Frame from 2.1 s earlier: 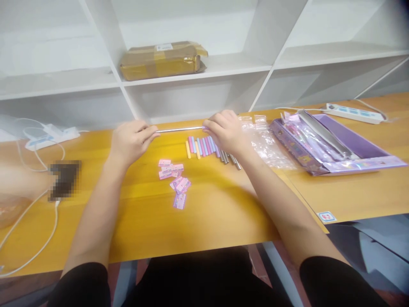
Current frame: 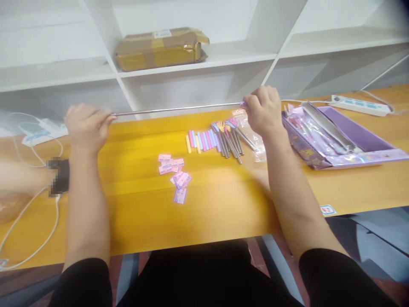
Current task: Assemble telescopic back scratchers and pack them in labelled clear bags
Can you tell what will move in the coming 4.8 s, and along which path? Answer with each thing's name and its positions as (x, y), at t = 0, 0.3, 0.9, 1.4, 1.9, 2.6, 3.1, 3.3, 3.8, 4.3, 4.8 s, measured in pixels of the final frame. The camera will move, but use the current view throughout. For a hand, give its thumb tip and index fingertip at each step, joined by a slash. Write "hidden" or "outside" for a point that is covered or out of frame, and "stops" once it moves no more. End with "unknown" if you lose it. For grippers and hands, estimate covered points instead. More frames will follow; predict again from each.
purple telescopic back scratcher: (179, 108) (179, 109) (183, 111) (186, 105) (185, 107) (182, 106) (182, 106) (181, 108) (186, 107) (190, 108) (193, 111)
left hand: (118, 120)/(111, 116) (114, 120)/(106, 116) (109, 118)/(106, 117) (110, 113)/(106, 113) (95, 115)/(89, 124) (80, 117)/(80, 118) (83, 116)/(79, 121) (80, 116)/(76, 120) (89, 118)/(85, 122) (99, 118)/(103, 120) (116, 119)/(113, 129)
right hand: (240, 99)/(242, 107) (244, 100)/(247, 109) (256, 103)/(258, 103) (269, 95)/(274, 98) (275, 90)/(282, 95) (279, 88)/(287, 95) (277, 89)/(285, 97) (275, 91)/(282, 98) (276, 90)/(285, 98) (274, 89)/(282, 97) (261, 94)/(269, 101)

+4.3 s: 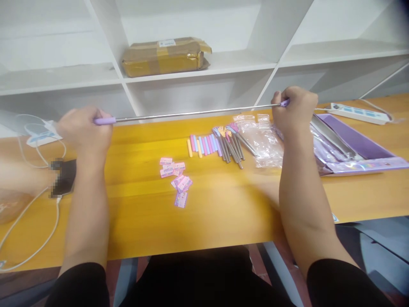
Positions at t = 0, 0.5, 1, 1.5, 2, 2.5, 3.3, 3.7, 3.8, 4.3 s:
purple telescopic back scratcher: (193, 113) (196, 116) (195, 126) (189, 132) (187, 132) (187, 133) (189, 148) stops
left hand: (104, 121)/(108, 123) (121, 122)/(118, 132) (152, 133)/(146, 142) (155, 136)/(150, 145) (153, 136)/(148, 145) (152, 136)/(148, 144) (175, 147)/(173, 154) stops
right hand: (275, 97)/(283, 104) (262, 101)/(270, 108) (232, 114)/(231, 121) (218, 128)/(215, 129) (218, 129)/(215, 129) (218, 129)/(215, 130) (196, 144)/(197, 146) stops

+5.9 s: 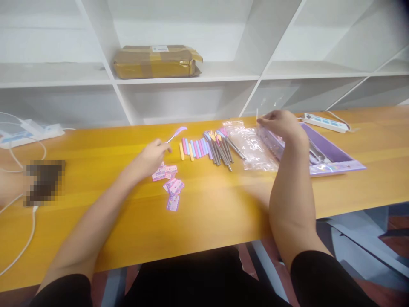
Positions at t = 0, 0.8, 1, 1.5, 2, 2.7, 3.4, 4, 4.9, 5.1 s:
purple telescopic back scratcher: (169, 141) (185, 153) (184, 142) (198, 130) (196, 138) (195, 144) (191, 145) (188, 143) (166, 131) (166, 131)
clear plastic bag: hidden (173, 146) (174, 151) (172, 157) (135, 132) (145, 129) (154, 131) (158, 130) (141, 120) (140, 122)
left hand: (165, 150)/(171, 152) (194, 160)/(188, 162) (184, 163)/(184, 154) (185, 159)/(190, 150) (131, 108)/(142, 100) (142, 115)/(156, 113) (171, 134)/(169, 128) (179, 139)/(178, 136) (154, 119)/(154, 124) (159, 123)/(159, 127)

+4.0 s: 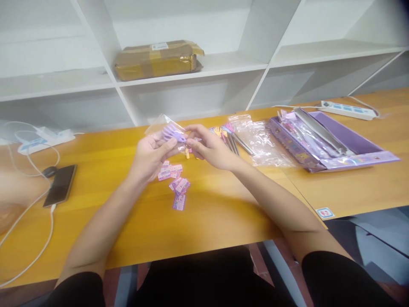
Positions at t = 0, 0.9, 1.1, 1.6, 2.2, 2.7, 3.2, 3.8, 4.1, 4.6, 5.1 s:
purple telescopic back scratcher: (191, 142) (167, 130) (167, 131) (162, 131) (154, 126) (153, 125) (153, 122) (168, 124) (174, 122) (169, 117) (168, 116)
clear plastic bag: (158, 130) (142, 121) (140, 124) (115, 115) (124, 117) (143, 119) (146, 118) (163, 116) (171, 115) (163, 104) (160, 102)
left hand: (181, 138)/(180, 135) (154, 119)/(155, 124) (160, 123)/(160, 126) (169, 127)/(168, 131) (156, 121)/(157, 126) (182, 137)/(180, 140) (185, 144)/(183, 145) (185, 144)/(183, 139) (180, 134)/(183, 145) (190, 148)/(189, 140) (185, 144)/(188, 138)
right hand: (184, 141)/(183, 133) (186, 138)/(190, 151) (185, 139)/(190, 153) (185, 141)/(188, 144) (185, 142)/(192, 139) (183, 146)/(188, 143) (186, 159)/(184, 150) (184, 153)/(183, 155) (184, 149)/(186, 151) (185, 147)/(187, 148) (180, 148)/(187, 146)

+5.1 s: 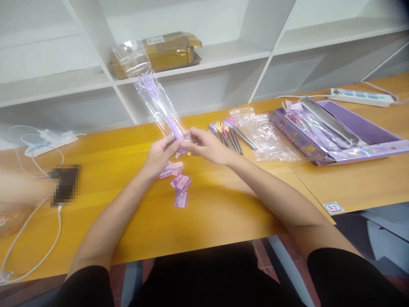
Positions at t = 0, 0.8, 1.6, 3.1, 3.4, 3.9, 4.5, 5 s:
purple telescopic back scratcher: (164, 113) (167, 118) (169, 118) (163, 184) (163, 183) (167, 185) (177, 190) (188, 193)
clear plastic bag: (155, 99) (157, 102) (159, 98) (162, 163) (163, 163) (166, 165) (176, 177) (186, 179)
pink paper label: (183, 182) (183, 182) (183, 182) (180, 185) (183, 180) (186, 175) (186, 124) (182, 136)
left hand: (183, 142)/(187, 134) (189, 149)/(189, 137) (183, 148)/(191, 140) (161, 127)/(156, 135) (160, 125)/(157, 133) (162, 128)/(160, 130) (166, 129)/(179, 135) (158, 122)/(181, 139)
right hand: (178, 145)/(185, 143) (184, 138)/(191, 153) (190, 145)/(190, 159) (182, 188)/(183, 195) (187, 184)/(187, 178) (191, 173)/(189, 174) (193, 128)/(193, 123) (190, 134)/(185, 132)

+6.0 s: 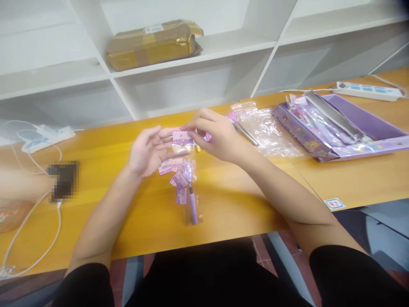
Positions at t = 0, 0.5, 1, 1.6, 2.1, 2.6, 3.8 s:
pink paper label: (182, 137) (182, 138) (183, 137) (183, 143) (185, 148) (185, 148) (182, 142)
left hand: (159, 122)/(184, 130) (157, 125)/(186, 129) (155, 124)/(188, 128) (154, 125)/(185, 130) (159, 130)/(188, 132) (158, 129)/(186, 129) (158, 127)/(181, 121)
right hand: (192, 132)/(185, 134) (192, 131)/(186, 135) (194, 132)/(189, 135) (191, 139)/(186, 142) (193, 142)/(188, 147) (193, 141)/(189, 146) (175, 152)/(187, 161)

